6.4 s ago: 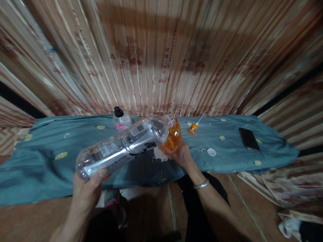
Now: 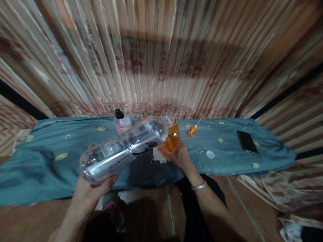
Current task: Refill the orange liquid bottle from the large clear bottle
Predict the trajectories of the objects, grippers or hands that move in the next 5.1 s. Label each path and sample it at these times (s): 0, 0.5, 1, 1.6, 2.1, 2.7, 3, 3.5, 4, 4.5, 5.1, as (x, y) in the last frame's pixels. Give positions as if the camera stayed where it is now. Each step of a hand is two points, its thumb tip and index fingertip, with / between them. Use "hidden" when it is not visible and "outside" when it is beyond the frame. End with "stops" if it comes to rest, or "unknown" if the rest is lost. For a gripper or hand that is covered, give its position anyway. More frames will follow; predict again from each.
left hand: (117, 172)/(96, 146) (120, 170)/(94, 146) (119, 169)/(95, 145) (120, 168)/(96, 146) (120, 170)/(94, 147) (119, 170)/(93, 146) (120, 169)/(94, 145) (119, 170)/(96, 147) (134, 159)/(106, 133) (121, 168)/(95, 145) (120, 169)/(94, 145)

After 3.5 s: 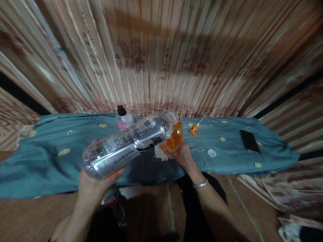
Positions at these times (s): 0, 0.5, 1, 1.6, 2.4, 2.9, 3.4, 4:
left hand: (121, 166)/(98, 143) (136, 155)/(108, 130) (123, 164)/(97, 141) stops

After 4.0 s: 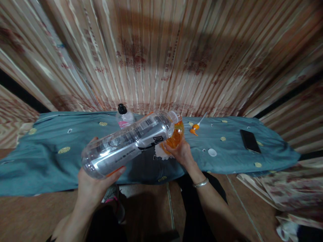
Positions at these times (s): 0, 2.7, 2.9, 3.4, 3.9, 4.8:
large clear bottle with silver label: (128, 145) (131, 152) stops
left hand: (122, 164)/(98, 140) (125, 167)/(105, 146) unknown

